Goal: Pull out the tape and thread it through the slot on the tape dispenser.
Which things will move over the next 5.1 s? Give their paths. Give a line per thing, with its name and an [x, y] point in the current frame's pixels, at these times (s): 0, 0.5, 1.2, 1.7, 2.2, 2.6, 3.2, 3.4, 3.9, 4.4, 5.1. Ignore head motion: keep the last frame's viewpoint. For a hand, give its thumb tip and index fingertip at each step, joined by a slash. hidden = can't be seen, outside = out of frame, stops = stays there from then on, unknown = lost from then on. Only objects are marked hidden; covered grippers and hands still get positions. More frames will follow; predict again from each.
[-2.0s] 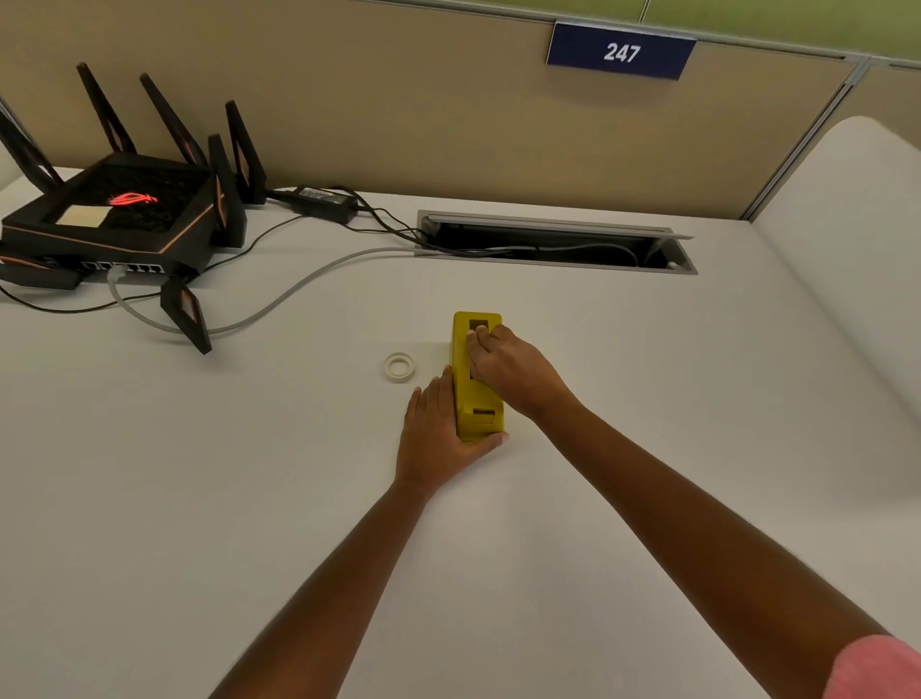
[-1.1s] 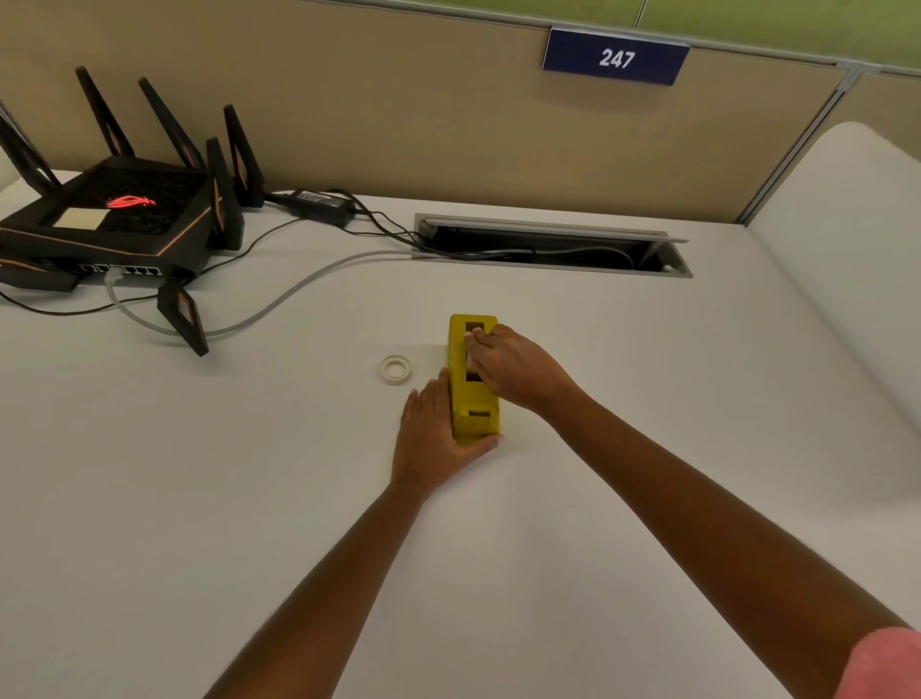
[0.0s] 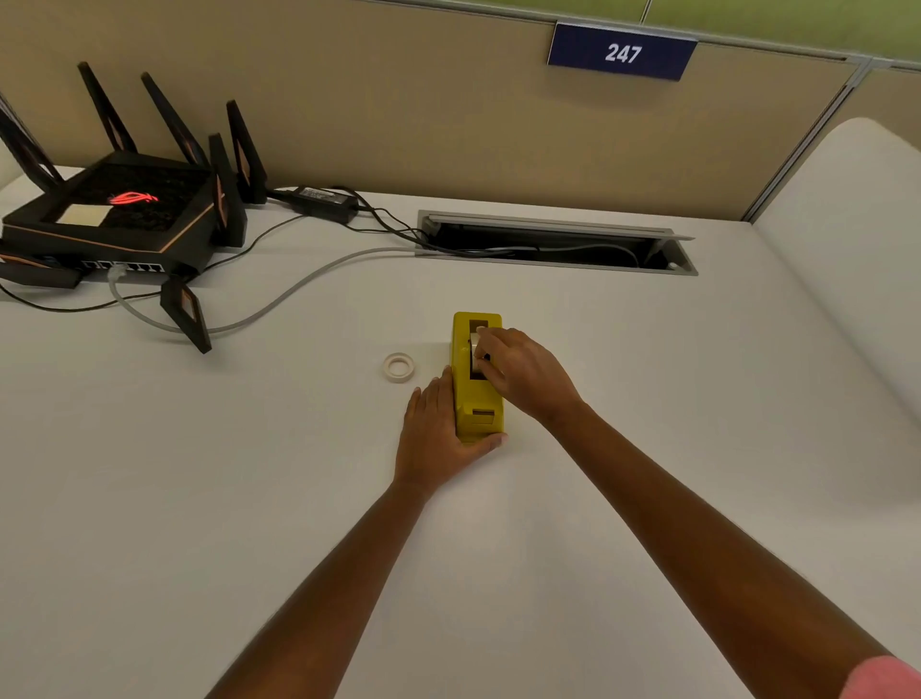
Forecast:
right hand: [479, 352]/[482, 347] [484, 369]/[483, 353] [485, 367]/[489, 349] [484, 388]/[491, 370] [484, 386]/[490, 368] [479, 387]/[487, 372] [482, 392]/[488, 380] [490, 392]/[493, 388] [501, 398]/[504, 399] [501, 378]/[503, 377] [480, 370]/[479, 367]

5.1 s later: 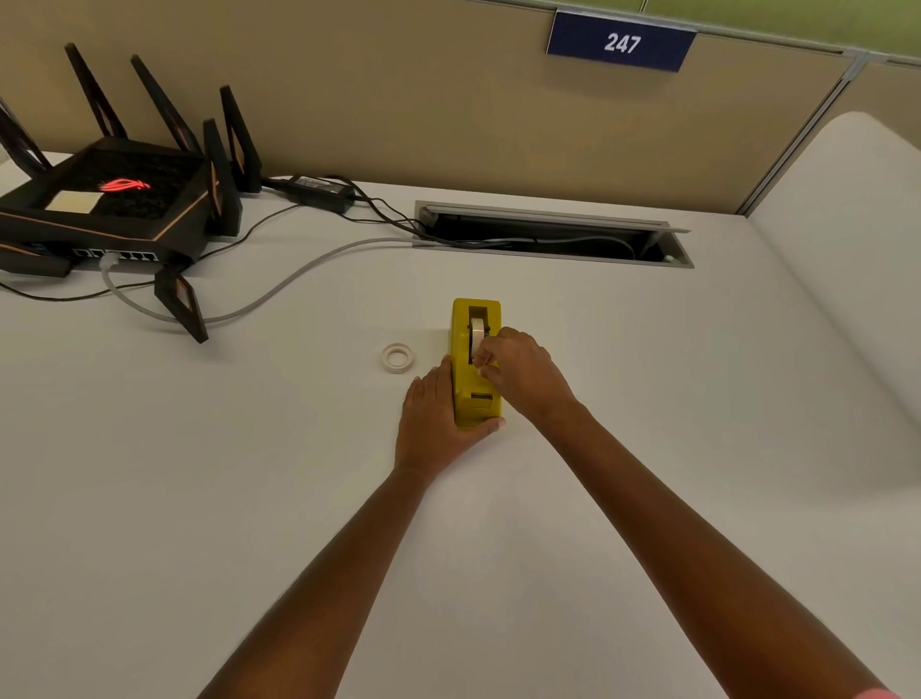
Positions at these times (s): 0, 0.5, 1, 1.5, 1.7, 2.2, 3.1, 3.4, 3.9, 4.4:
left hand: [505, 414]/[454, 358] [506, 415]/[453, 356] [505, 415]/[457, 359] [506, 415]/[454, 357] [505, 415]/[454, 357] [505, 414]/[453, 359] [506, 409]/[453, 361] [504, 410]/[452, 363] [500, 400]/[452, 364] [497, 396]/[454, 366]
right hand: [480, 360]/[478, 357] [483, 354]/[483, 356] [471, 372]/[472, 355] [483, 359]/[483, 359] [485, 348]/[480, 348] [485, 358]/[484, 351] [493, 376]/[489, 368] [499, 428]/[494, 409] [484, 450]/[488, 429] [475, 449]/[484, 426]

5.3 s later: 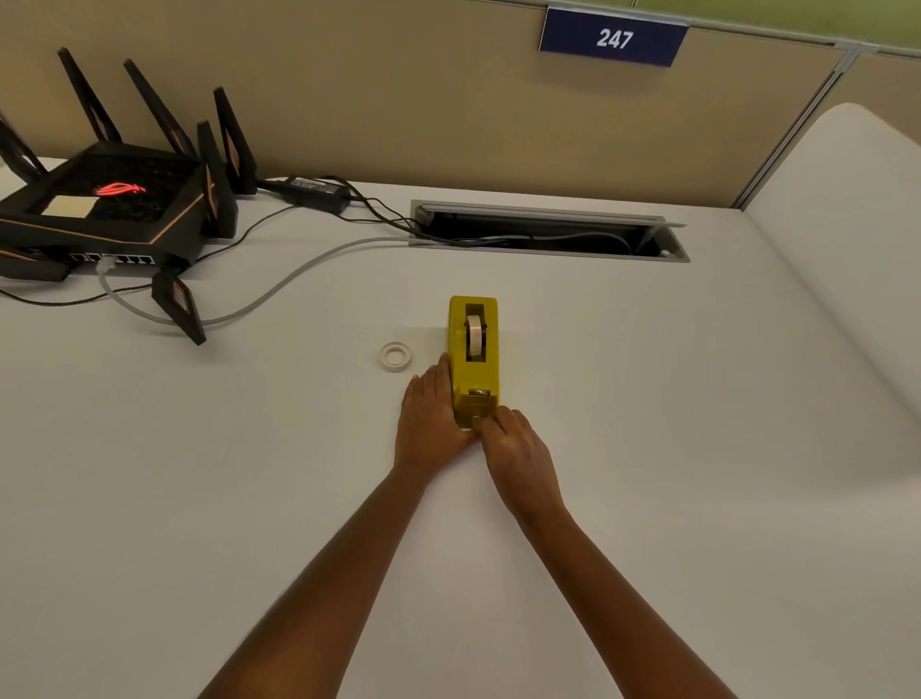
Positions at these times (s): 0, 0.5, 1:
right hand: [479, 453]/[479, 436] [485, 416]/[483, 386] [498, 452]/[482, 426]

